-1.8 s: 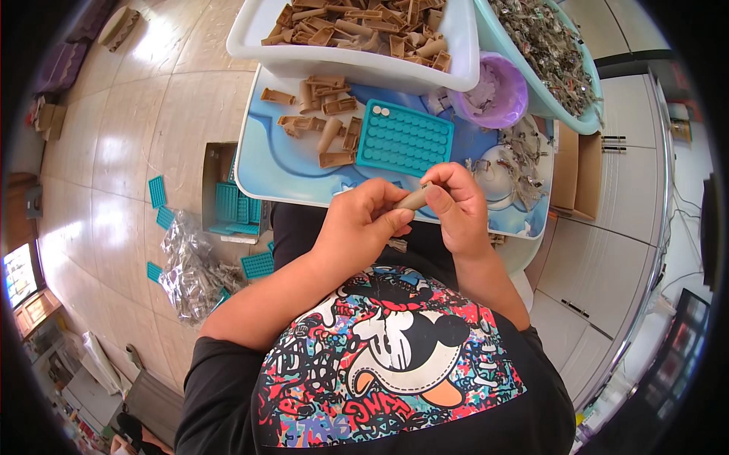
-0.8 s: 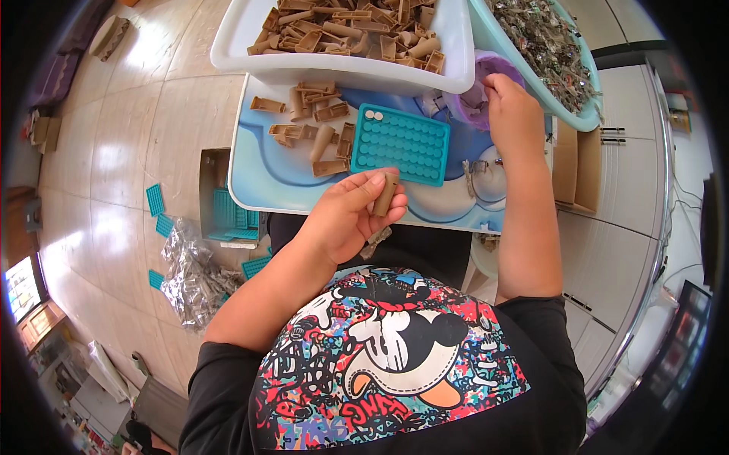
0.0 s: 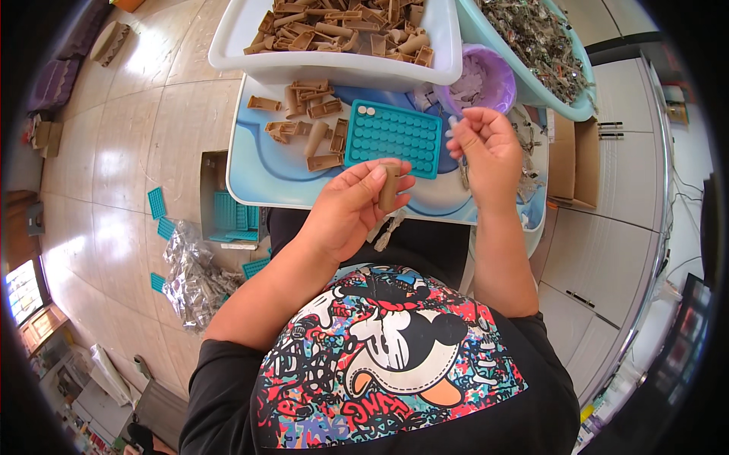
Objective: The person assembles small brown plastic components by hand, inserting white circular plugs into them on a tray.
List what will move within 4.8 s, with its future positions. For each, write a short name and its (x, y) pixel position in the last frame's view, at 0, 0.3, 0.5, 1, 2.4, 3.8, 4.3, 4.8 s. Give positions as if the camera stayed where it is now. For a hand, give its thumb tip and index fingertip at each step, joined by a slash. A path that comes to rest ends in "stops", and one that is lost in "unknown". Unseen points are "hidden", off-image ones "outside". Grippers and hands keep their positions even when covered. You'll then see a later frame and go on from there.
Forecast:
brown cork-shaped plastic casing with wire: (388, 188) (388, 189) (385, 191) (391, 200) (391, 201) (393, 193) (402, 198) (576, 219)
small white plastic plug: (452, 123) (483, 93) (429, 151) (409, 179) hidden hidden hidden hidden
left hand: (377, 166)/(398, 163) (378, 168)/(398, 165) (372, 169)/(395, 164) (388, 179)/(405, 180) (379, 180)/(407, 181) (377, 174)/(392, 176) (380, 179)/(382, 177) (318, 141)/(307, 119)
right hand: (455, 126)/(460, 112) (494, 86)/(503, 66) (435, 145)/(434, 119) (418, 186)/(411, 171) (406, 195)/(408, 189) (413, 184)/(418, 174) (407, 212)/(410, 189) (571, 223)/(573, 221)

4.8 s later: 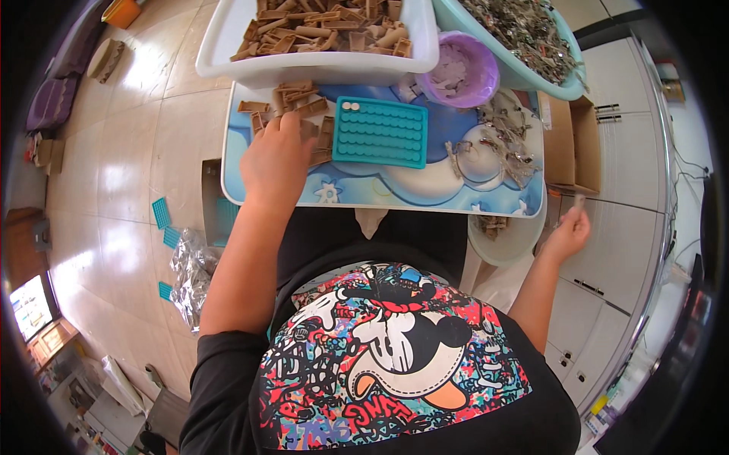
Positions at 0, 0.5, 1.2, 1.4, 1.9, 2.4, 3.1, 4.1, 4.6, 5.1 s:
brown plastic casing half: hidden hidden (398, 184) (411, 194) (397, 195) (377, 175) (397, 204) (384, 201) (375, 191) (362, 198)
bundled LED wire with circuit board: hidden hidden (455, 203) (426, 228) (419, 226) (398, 222) (414, 237) (404, 239) (375, 237) (366, 238)
left hand: (309, 138)/(296, 118) (300, 133)/(287, 99) (401, 203)/(407, 175) (410, 211)/(421, 189) (398, 211)/(404, 193) (381, 180)/(387, 170) (389, 196)/(403, 179) (380, 187)/(393, 179) (366, 178)/(376, 165) (353, 185)/(363, 174)
right hand: (574, 209)/(575, 207) (554, 197)/(553, 195) (460, 180)/(455, 162) (433, 199)/(426, 173) (433, 183)/(416, 181) (415, 235)/(414, 230) (418, 196)/(422, 190) (400, 197)/(409, 185) (387, 222)/(394, 205) (377, 216)/(375, 204)

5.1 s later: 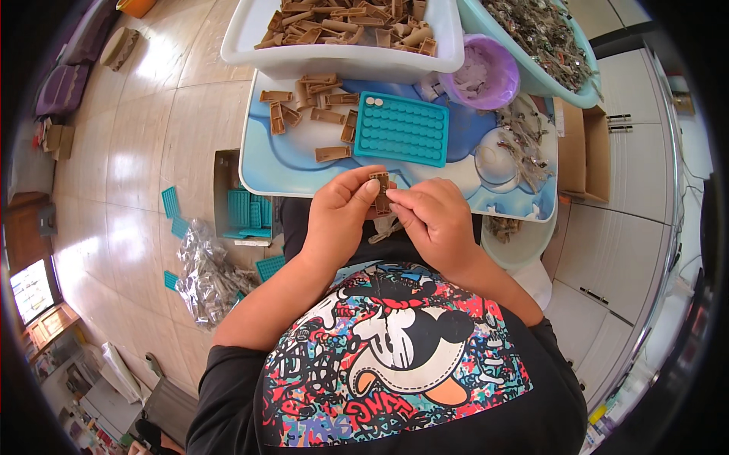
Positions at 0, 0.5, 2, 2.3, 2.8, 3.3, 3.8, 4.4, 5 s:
teal plastic cell tray: (401, 129) (401, 129) (401, 129) (404, 127) (408, 126) (249, 188) (234, 205) stops
brown plastic casing half: (380, 193) (362, 177) (359, 169) (357, 168) (352, 173) (358, 175) (364, 177) (381, 178) (361, 185)
bundled LED wire with circuit board: (384, 233) (361, 216) (365, 203) (363, 203) (358, 211) (361, 213) (364, 214) (378, 213) (360, 221)
round silver-white button cell: (370, 101) (370, 101) (355, 154) hidden hidden hidden hidden hidden hidden
round silver-white button cell: (378, 102) (378, 102) (355, 153) hidden hidden hidden hidden hidden hidden
left hand: (373, 180)/(382, 170) (356, 163)/(366, 153) (352, 154)/(363, 147) (349, 154)/(360, 147) (341, 159)/(354, 149) (365, 179)/(362, 159) (357, 164)/(367, 156) (374, 164)/(384, 157) (359, 170)/(370, 165)
right hand: (395, 211)/(394, 199) (392, 111)/(393, 105) (371, 157)/(373, 151) (392, 165)/(397, 152) (426, 148)/(433, 145) (276, 197)/(272, 184) (409, 140)/(407, 127) (409, 165)/(418, 159) (373, 176)/(377, 170)

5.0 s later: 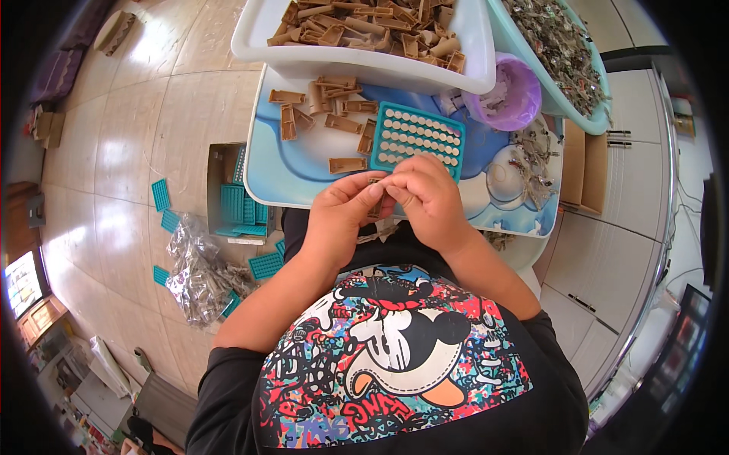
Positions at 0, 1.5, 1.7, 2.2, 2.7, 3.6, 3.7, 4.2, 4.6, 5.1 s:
brown plastic casing half: (376, 198) (407, 206) (406, 205) (423, 202) (437, 208) (409, 196) (407, 195) (407, 205) (417, 210) (421, 211)
brown plastic casing cover: (347, 165) (407, 204) (407, 203) (423, 199) (435, 205) (407, 195) (406, 194) (406, 203) (416, 208) (419, 209)
bundled LED wire with circuit board: (374, 235) (398, 249) (398, 248) hidden hidden (395, 234) (396, 235) (400, 242) (409, 251) (413, 251)
left hand: (375, 182)/(384, 176) (378, 165)/(418, 174) (380, 167)/(418, 172) (421, 215)/(410, 165) (427, 223)/(425, 208) (405, 179)/(417, 171) (402, 176)/(415, 171) (400, 182)/(417, 181) (409, 183)/(428, 188) (417, 187)/(437, 191)
right hand: (390, 191)/(395, 186) (405, 235)/(427, 167) (403, 234)/(427, 166) (422, 216)/(426, 179) (445, 209)/(442, 194) (489, 97)/(487, 88) (500, 97)/(501, 90) (437, 202)/(442, 197) stops

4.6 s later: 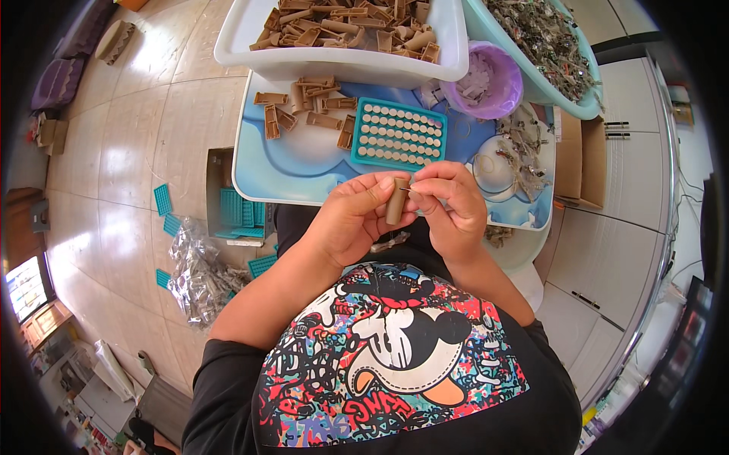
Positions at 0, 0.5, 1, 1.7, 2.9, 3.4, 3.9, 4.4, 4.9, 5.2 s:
brown plastic casing half: (396, 201) (398, 201) (399, 204) (458, 191) hidden hidden hidden hidden hidden hidden
brown plastic casing cover: (396, 200) (398, 200) (399, 203) (458, 190) hidden hidden hidden hidden hidden hidden
brown plastic casing half: (346, 132) (346, 132) (346, 132) (346, 132) (407, 293) (422, 255) (396, 215) (392, 216) (394, 217) (407, 215)
bundled LED wire with circuit board: (390, 242) (391, 241) (393, 245) (471, 232) hidden hidden hidden hidden hidden hidden
bundled LED wire with circuit board: hidden hidden hidden hidden hidden hidden hidden hidden (512, 180) (532, 182)
left hand: (388, 175)/(409, 179) (392, 177)/(414, 181) (392, 182)/(406, 185) (359, 161)/(351, 147) (396, 287)/(409, 289) (421, 267)/(440, 249) (399, 203)/(417, 199) (395, 204)/(412, 200) (397, 205)/(413, 200) (406, 213)/(421, 212)
right hand: (412, 193)/(416, 188) (414, 193)/(420, 188) (412, 196)/(418, 192) (465, 203)/(475, 194) (552, 140)/(554, 139) (561, 132)/(560, 133) (516, 143)/(522, 141) (539, 129)/(542, 131) (508, 183)/(516, 183) (545, 171)/(540, 178)

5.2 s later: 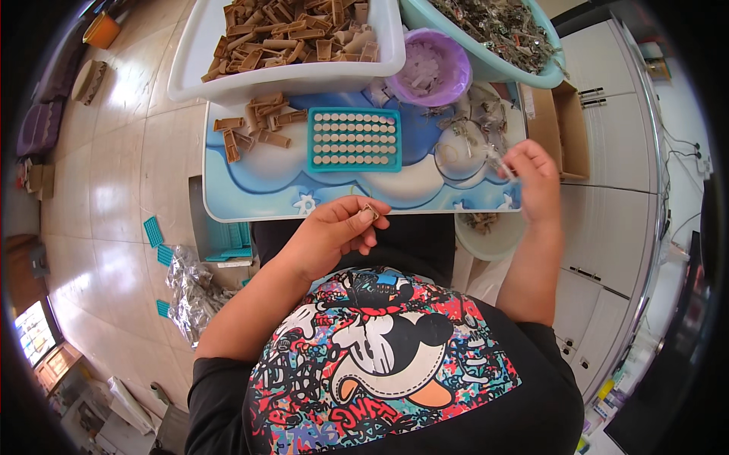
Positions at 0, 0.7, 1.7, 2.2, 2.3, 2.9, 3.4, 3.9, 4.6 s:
brown plastic casing half: (369, 216) (349, 222) (341, 207) (348, 206) (347, 206) (347, 208) (350, 211) (349, 208) (332, 196)
bundled LED wire with circuit board: (500, 163) (334, 253) (322, 265) (337, 264) (337, 263) (335, 264) (344, 262) (349, 254) (345, 239)
left hand: (368, 214)/(385, 210) (346, 211)/(370, 217) (336, 184)/(362, 181) (332, 185)/(366, 178) (333, 186)/(365, 178) (331, 184)/(371, 180) (347, 197)/(364, 186) (347, 195)/(362, 191) (316, 181)/(335, 171)
right hand: (512, 150)/(508, 158) (390, 203)/(389, 191) (367, 213)/(372, 204) (364, 196)/(369, 193) (363, 196)/(368, 193) (362, 200)/(368, 195) (367, 199)/(370, 196) (362, 205)/(376, 192) (351, 229)/(348, 218)

